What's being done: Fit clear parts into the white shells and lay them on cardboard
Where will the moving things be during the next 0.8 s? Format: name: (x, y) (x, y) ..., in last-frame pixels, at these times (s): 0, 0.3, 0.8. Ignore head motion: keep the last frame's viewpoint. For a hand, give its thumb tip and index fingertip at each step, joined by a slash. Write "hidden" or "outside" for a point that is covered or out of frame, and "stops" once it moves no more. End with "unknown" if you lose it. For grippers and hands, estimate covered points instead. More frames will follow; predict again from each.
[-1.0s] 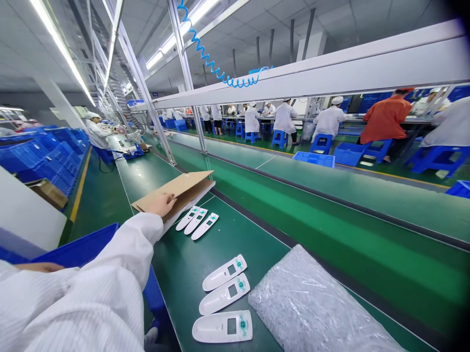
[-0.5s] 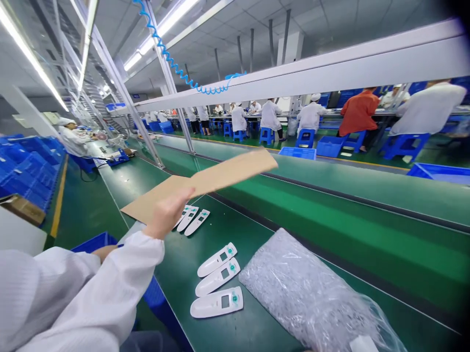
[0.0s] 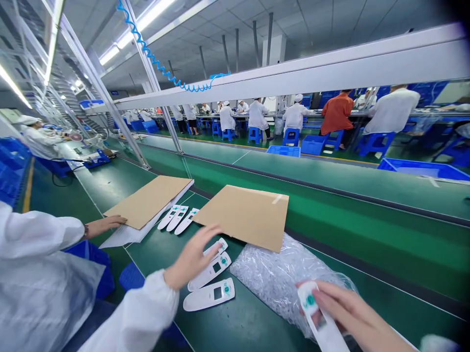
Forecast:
white shell with green buttons: (322, 321) (278, 276) (248, 256)
left hand: (221, 247)/(228, 232) (202, 244)/(203, 236) (255, 257)/(244, 255)
right hand: (307, 291)/(293, 293) (268, 240)/(261, 246) (249, 229)/(243, 233)

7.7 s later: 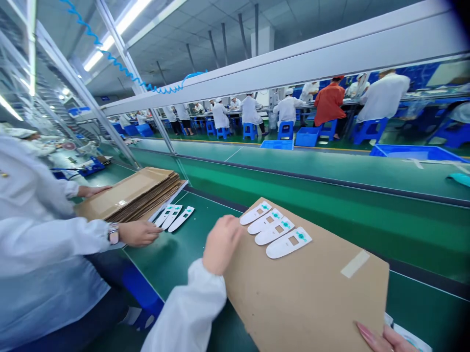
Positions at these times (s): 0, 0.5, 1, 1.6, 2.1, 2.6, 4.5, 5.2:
brown cardboard sheet with tape: (301, 288) (272, 279) (250, 272) (212, 276) (202, 262) (194, 248) (228, 241) (228, 241)
left hand: (240, 230)/(240, 225) (199, 221)/(198, 217) (168, 250)/(166, 241) (168, 283)/(168, 268) (161, 269)/(162, 254) (154, 257)/(157, 246) (249, 221)/(243, 206) (372, 341)/(368, 318)

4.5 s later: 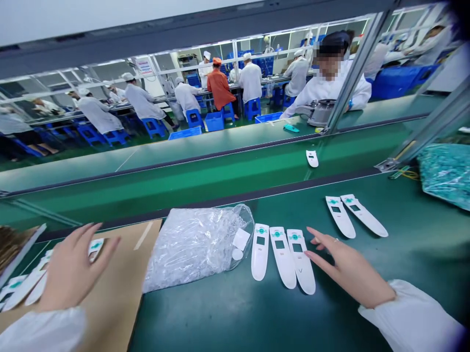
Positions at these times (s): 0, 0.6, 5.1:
white shell with green buttons: (260, 251) (261, 244) (84, 266)
white shell with green buttons: (340, 216) (340, 216) (325, 212)
left hand: (130, 237)/(124, 224) (263, 258)/(259, 244) (256, 283)/(260, 271)
right hand: (308, 250)/(306, 229) (301, 242)/(299, 221) (320, 214)/(329, 201)

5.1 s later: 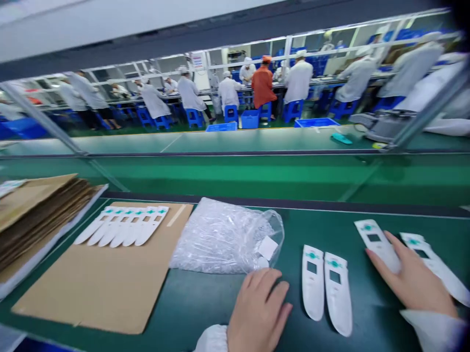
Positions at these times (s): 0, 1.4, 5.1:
white shell with green buttons: (378, 245) (360, 269) (163, 227)
left hand: (283, 298)/(288, 286) (303, 282)/(307, 272) (239, 255)/(243, 244)
right hand: (369, 245)/(383, 233) (380, 266)/(390, 231) unknown

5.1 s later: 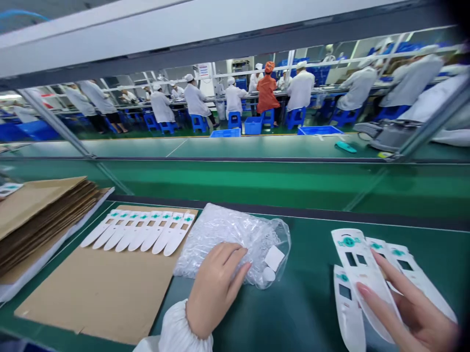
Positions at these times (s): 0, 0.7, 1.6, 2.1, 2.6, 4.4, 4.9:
white shell with green buttons: hidden (364, 279) (319, 254) (295, 240) (288, 245) (314, 254) (116, 325)
left hand: (246, 264)/(250, 254) (259, 243)/(268, 247) (268, 233)/(273, 232) (269, 207)/(276, 204) (276, 214)/(287, 208) (303, 229)/(312, 227) (138, 279)/(143, 278)

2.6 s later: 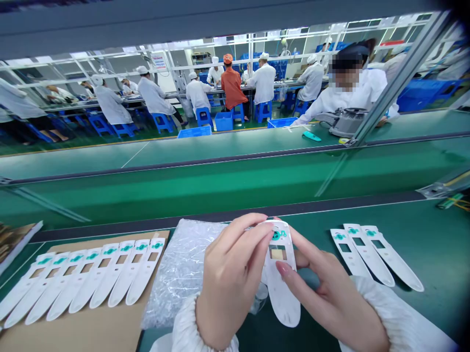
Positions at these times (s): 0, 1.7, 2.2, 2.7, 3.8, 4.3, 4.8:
white shell with green buttons: (282, 274) (327, 309) outside hidden outside stops
white shell with green buttons and check mark: (349, 316) (349, 316) (349, 316) (346, 319) (323, 298) (323, 308) (269, 345)
left hand: (262, 236)/(275, 229) (299, 259)/(309, 253) outside (152, 307)/(155, 296) (271, 248)/(277, 260) (321, 337)/(295, 263) (262, 349)/(262, 306)
right hand: (278, 261)/(269, 220) (305, 259)/(284, 231) unknown

